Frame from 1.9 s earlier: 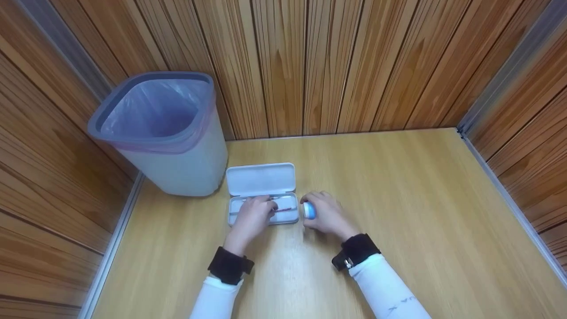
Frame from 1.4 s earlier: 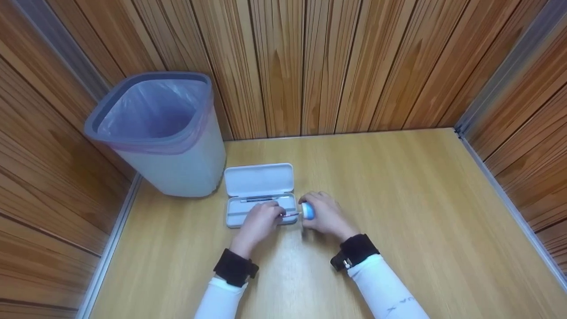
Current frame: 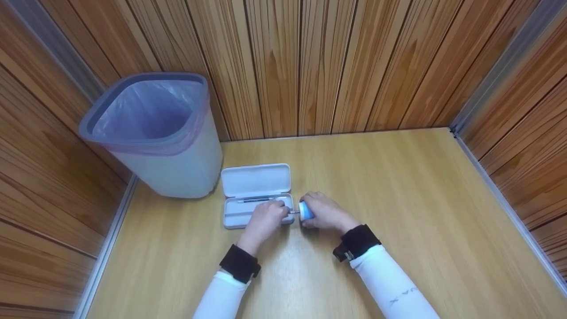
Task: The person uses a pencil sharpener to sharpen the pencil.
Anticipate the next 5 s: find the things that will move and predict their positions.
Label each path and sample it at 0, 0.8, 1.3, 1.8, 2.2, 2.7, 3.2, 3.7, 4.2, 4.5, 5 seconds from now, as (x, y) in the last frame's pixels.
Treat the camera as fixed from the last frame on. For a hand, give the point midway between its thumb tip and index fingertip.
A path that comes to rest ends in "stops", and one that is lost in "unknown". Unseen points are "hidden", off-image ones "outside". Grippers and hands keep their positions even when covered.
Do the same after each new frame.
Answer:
red pencil: (292, 212) (295, 212) (296, 213) (296, 213) (295, 212) (295, 212) (295, 212) (296, 212) (276, 214) stops
blue hand-crank pencil sharpener: (308, 211) (307, 212) (307, 212) (307, 212) (306, 212) (307, 212) (307, 211) (308, 210) (318, 212) stops
left hand: (291, 212) (294, 212) (297, 212) (298, 211) (298, 211) (293, 213) (294, 212) (299, 206) (321, 211) stops
right hand: (305, 214) (305, 213) (306, 214) (306, 214) (305, 215) (305, 215) (305, 215) (304, 205) (334, 213) (337, 223) (339, 225)

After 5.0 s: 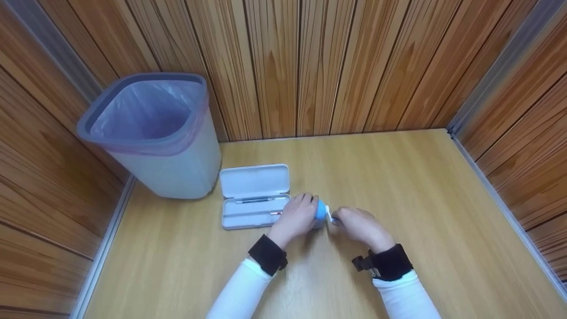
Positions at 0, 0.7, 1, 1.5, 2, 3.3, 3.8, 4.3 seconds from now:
right hand: (338, 225) (338, 223) (337, 219) (337, 213) (335, 205) (332, 191) (331, 192) (330, 205)

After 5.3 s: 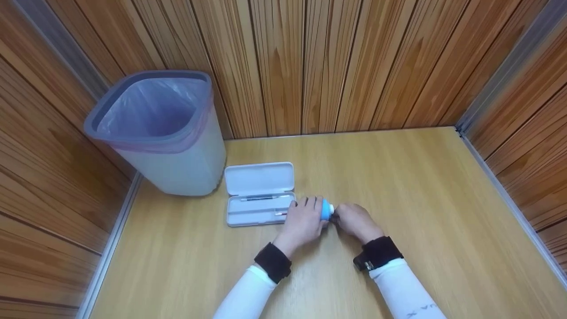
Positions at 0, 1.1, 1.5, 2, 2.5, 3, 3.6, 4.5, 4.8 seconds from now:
right hand: (338, 220) (339, 228) (340, 229) (341, 230) (342, 221) (341, 215) (340, 207) (338, 199) (337, 197)

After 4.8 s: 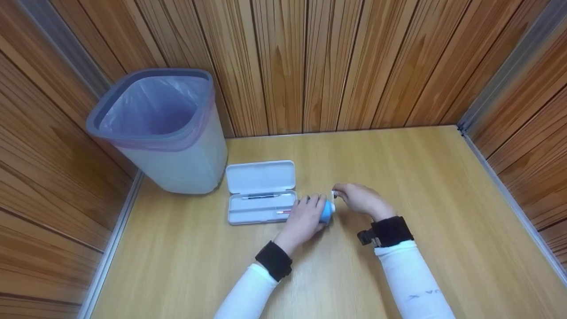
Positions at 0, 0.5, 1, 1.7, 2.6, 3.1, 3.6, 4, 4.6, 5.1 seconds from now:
right hand: (338, 195) (336, 190) (335, 196) (338, 202) (339, 222) (339, 226) (339, 226) (344, 227) (343, 215) (342, 207)

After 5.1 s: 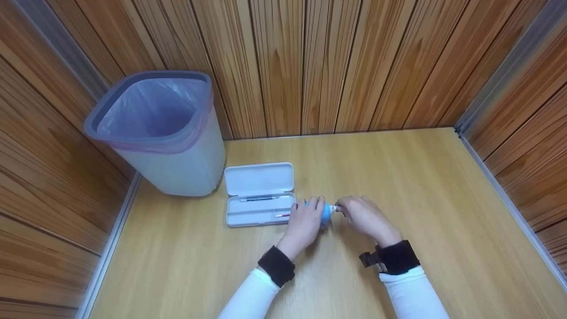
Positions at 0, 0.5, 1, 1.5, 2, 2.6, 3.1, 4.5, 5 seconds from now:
right hand: (341, 209) (340, 204) (337, 200) (335, 195) (333, 199) (335, 203) (337, 216) (339, 229) (339, 229)

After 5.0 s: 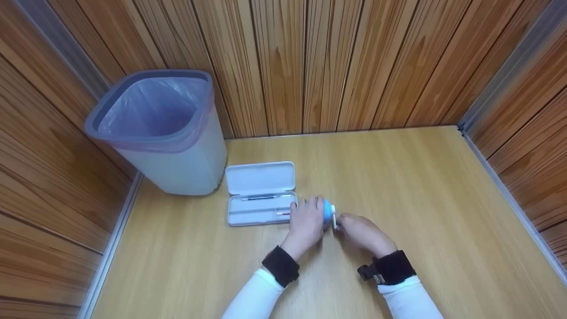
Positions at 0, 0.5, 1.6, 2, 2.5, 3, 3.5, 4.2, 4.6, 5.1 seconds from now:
right hand: (341, 228) (342, 228) (343, 214) (342, 207) (341, 201) (340, 194) (339, 192) (337, 193) (337, 193) (336, 199)

